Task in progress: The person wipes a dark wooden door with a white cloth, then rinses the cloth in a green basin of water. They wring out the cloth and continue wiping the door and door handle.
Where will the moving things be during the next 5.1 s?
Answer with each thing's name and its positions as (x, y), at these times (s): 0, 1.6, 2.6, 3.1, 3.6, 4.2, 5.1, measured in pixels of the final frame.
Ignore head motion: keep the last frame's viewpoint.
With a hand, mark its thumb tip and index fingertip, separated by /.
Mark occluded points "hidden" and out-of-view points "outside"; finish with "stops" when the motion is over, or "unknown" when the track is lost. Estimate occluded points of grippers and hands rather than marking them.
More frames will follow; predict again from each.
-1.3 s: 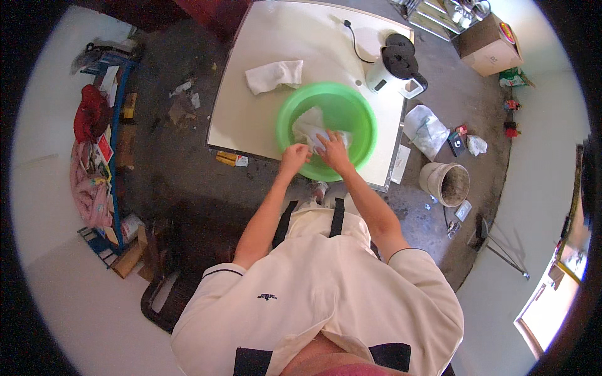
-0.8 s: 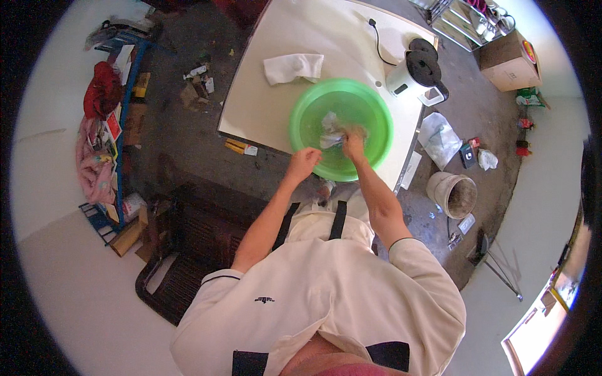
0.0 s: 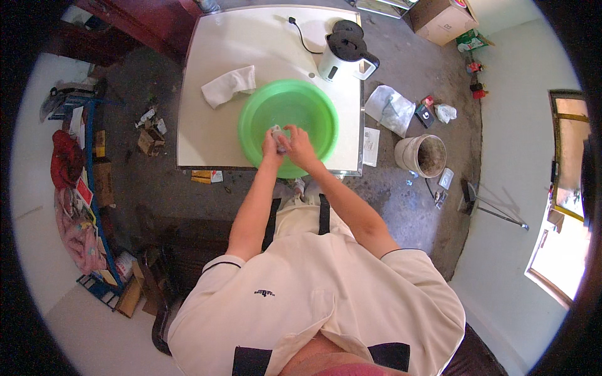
white cloth: (278, 138) (376, 165) (396, 216) (363, 171) (344, 152) (417, 224) (438, 267)
left hand: (269, 128)/(277, 130) (373, 170)/(367, 169) (402, 214)/(400, 212) (361, 163)/(354, 163) (343, 147)/(339, 150) (421, 217)/(419, 213) (453, 255)/(455, 253)
right hand: (279, 137)/(284, 128) (376, 171)/(369, 179) (393, 220)/(393, 218) (365, 178)/(367, 178) (349, 158)/(350, 156) (421, 232)/(419, 234) (432, 271)/(426, 285)

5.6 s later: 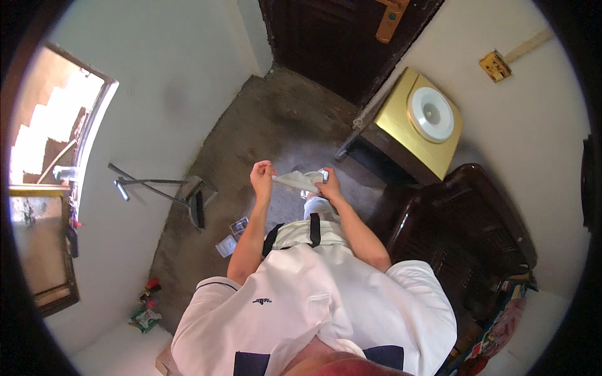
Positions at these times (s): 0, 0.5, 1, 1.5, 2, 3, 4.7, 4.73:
white cloth: (302, 180) (316, 121) (346, 65) (368, 39) (368, 53) (326, 94) hidden hidden
dark wooden door with brass handle: (334, 42) (334, 42) (334, 42) outside outside (232, 14) (195, 50) (194, 49)
left hand: (269, 165)/(269, 163) (291, 126)/(291, 126) (357, 25)/(356, 19) (384, 23)/(376, 19) (381, 29)/(374, 27) (265, 61)/(268, 59) (182, 80)/(184, 92) (183, 82)/(183, 94)
right hand: (315, 183)/(324, 166) (321, 119)/(323, 111) (357, 63)/(360, 58) (372, 41)/(376, 38) (373, 56)/(376, 53) (329, 89)/(328, 86) (291, 27)/(289, 28) (290, 25)/(288, 26)

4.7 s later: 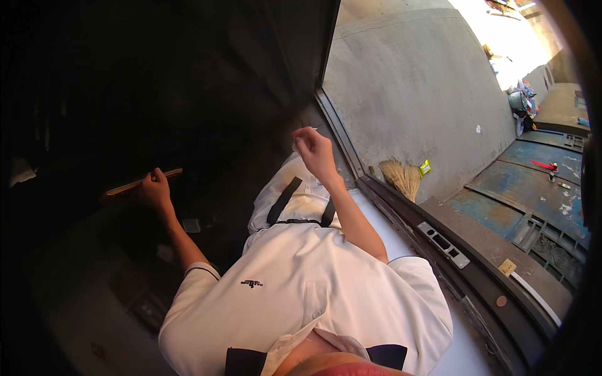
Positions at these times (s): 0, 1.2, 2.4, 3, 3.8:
white cloth: hidden hidden (365, 64) (388, 51) (422, 129)
dark wooden door with brass handle: (179, 103) (143, 136) (209, 25) outside outside
left hand: (155, 169)/(156, 178) (199, 231)/(206, 241) (305, 157)/(317, 165) (333, 117)/(325, 139) (428, 125)/(423, 132)
right hand: (297, 139)/(294, 137) (324, 63)/(318, 66) (353, 59)/(351, 64) (378, 56)/(377, 61) unknown

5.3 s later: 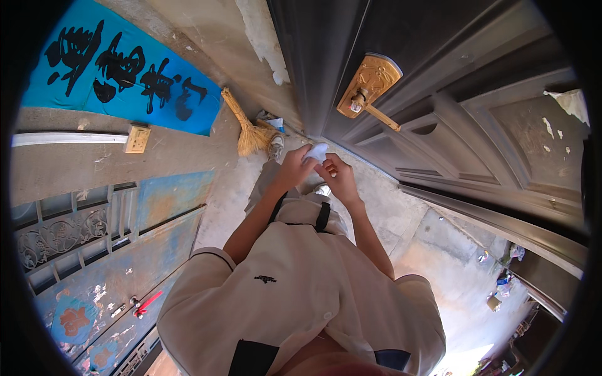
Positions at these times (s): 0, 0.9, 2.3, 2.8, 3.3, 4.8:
white cloth: (317, 154) (309, 131) (297, 133) (304, 133) (296, 136) (299, 132)
left hand: (315, 159)/(313, 154) (302, 116)/(300, 113) (296, 100)/(290, 103) (290, 101)/(279, 102) (290, 104)/(279, 105) (292, 127)/(301, 121)
right hand: (317, 168)/(322, 160) (340, 137)/(337, 139) (322, 138)/(312, 133) (341, 139)/(337, 138) (325, 149)/(319, 155) (299, 159)/(303, 154)

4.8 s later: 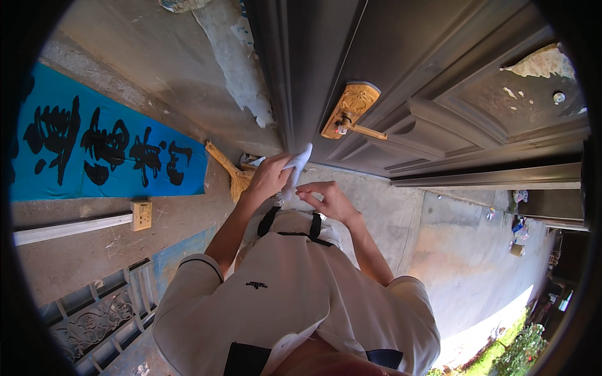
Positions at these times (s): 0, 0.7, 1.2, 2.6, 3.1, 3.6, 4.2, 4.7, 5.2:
white cloth: (296, 167) (306, 158) (309, 153) (311, 62) (306, 76) (309, 60) (299, 116) (300, 115) (320, 114)
left hand: (289, 164)/(295, 157) (278, 144)/(289, 146) (292, 157)/(292, 139) (301, 74)/(295, 76) (304, 77)/(296, 86) (299, 61)/(294, 70) (297, 116)/(291, 120) (299, 119)/(294, 122) (316, 119)/(313, 119)
right hand: (305, 192)/(306, 187) (322, 150)/(327, 143) (328, 145)/(334, 138) (319, 70)/(345, 56) (317, 83)/(337, 77) (320, 68)/(338, 62) (313, 118)/(317, 117) (315, 119)/(320, 117) (331, 120)/(337, 120)

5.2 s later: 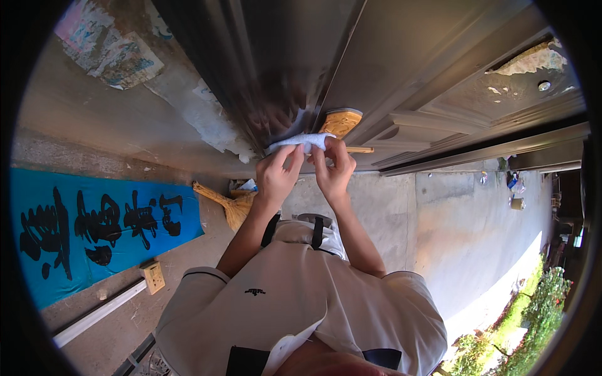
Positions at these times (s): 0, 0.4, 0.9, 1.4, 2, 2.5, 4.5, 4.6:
white cloth: (301, 142) (264, 90) (287, 66) (347, 69) (362, 48) (342, 102) (395, 97) (401, 86)
left hand: (299, 149)/(295, 149) (253, 101)/(252, 102) (283, 78)/(276, 84) (355, 89)/(353, 73) (358, 65)/(355, 54) (342, 106)/(341, 101) (397, 101)/(398, 93) (403, 94)/(404, 85)
right hand: (314, 146)/(320, 144) (288, 98)/(307, 89) (310, 73)/(326, 70) (366, 69)/(379, 74) (373, 60)/(385, 65) (353, 106)/(366, 107) (402, 103)/(413, 104) (407, 96)/(419, 96)

